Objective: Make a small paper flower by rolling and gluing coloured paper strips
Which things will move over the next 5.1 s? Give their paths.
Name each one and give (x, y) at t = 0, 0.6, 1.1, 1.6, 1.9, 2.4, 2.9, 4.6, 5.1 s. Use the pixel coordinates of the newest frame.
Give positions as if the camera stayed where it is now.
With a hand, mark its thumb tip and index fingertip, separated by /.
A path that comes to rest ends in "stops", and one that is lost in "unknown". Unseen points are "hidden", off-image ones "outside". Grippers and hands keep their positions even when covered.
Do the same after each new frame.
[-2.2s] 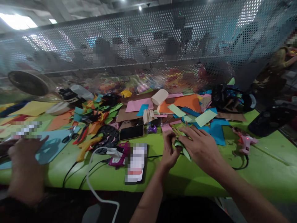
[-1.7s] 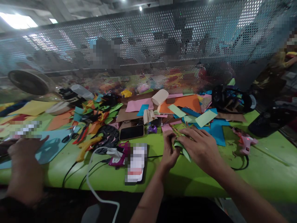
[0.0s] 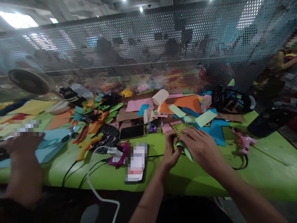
green rolled paper flower: (181, 145) (182, 145) (182, 145) (183, 144) (184, 145) (184, 144) (180, 141) (183, 133) (179, 137)
left hand: (181, 144)/(177, 137) (182, 144)/(179, 137) (183, 145)/(180, 138) (185, 145)/(182, 137) (186, 146)/(183, 137) (185, 145)/(181, 135) (179, 141)/(177, 135) (184, 138)/(183, 132) (181, 139)/(182, 136)
right hand: (185, 140)/(180, 139) (185, 138)/(182, 138) (185, 138)/(183, 139) (185, 136)/(184, 139) (185, 135)/(185, 138) (183, 134)/(184, 137) (186, 138)/(179, 134) (186, 134)/(186, 136) (183, 142)/(178, 141)

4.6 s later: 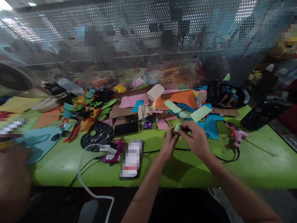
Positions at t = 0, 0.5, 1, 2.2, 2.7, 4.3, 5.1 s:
green rolled paper flower: (177, 129) (173, 133) (170, 132) (170, 136) stops
pink hot glue gun: (239, 134) (239, 134) (239, 134) (239, 134) (239, 134) (242, 130) (205, 137)
right hand: (180, 130)/(180, 132) (177, 138)/(172, 137) (178, 139)/(174, 130) (180, 142)/(175, 134) (179, 143)/(174, 134) (234, 135)/(249, 127) (207, 144)/(204, 148)

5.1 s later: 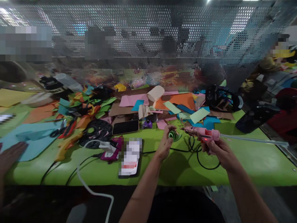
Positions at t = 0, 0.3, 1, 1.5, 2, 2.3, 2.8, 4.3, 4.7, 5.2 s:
green rolled paper flower: (173, 134) (173, 135) (173, 135) (172, 135) (173, 135) (173, 135) (170, 135) (177, 141) stops
pink hot glue gun: (206, 134) (201, 138) (197, 139) (196, 141) (196, 141) (196, 141) (217, 130) (226, 140) stops
left hand: (172, 137)/(175, 129) (172, 138)/(175, 129) (172, 138)/(176, 129) (171, 138)/(175, 129) (172, 138)/(175, 129) (172, 139)/(175, 129) (170, 137)/(174, 129) (180, 147)/(179, 132) stops
right hand: (207, 142)/(203, 146) (201, 145)/(199, 149) (196, 146)/(193, 145) (195, 146)/(198, 150) (196, 147)/(198, 151) (195, 146)/(198, 150) (216, 136)/(210, 140) (183, 136)/(181, 139) stops

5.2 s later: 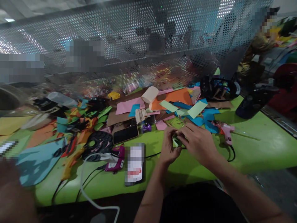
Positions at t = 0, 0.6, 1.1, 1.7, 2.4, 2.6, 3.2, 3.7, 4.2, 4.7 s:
right hand: (180, 133)/(180, 136) (180, 131)/(179, 134) (180, 134)/(180, 135) (179, 132)/(180, 135) (178, 131)/(178, 134) (178, 131)/(177, 129) (178, 133)/(177, 134) (178, 132)/(179, 136) (180, 132)/(181, 135) (180, 131)/(179, 133)

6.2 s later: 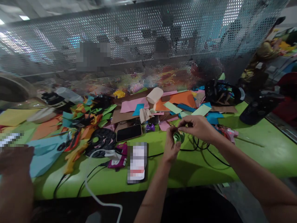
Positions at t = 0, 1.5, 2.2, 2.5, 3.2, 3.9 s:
green rolled paper flower: (178, 136) (175, 130) (175, 131) (174, 130) (175, 130) (178, 128)
left hand: (179, 141)/(176, 129) (172, 127)/(178, 126) (178, 132)/(177, 127) (178, 131)/(177, 127) (180, 132)/(177, 125) (183, 133)/(181, 130)
right hand: (179, 129)/(178, 129) (184, 133)/(178, 128) (184, 133)/(178, 129) (183, 133)/(178, 130) (185, 134)/(179, 131) (184, 131)/(183, 128)

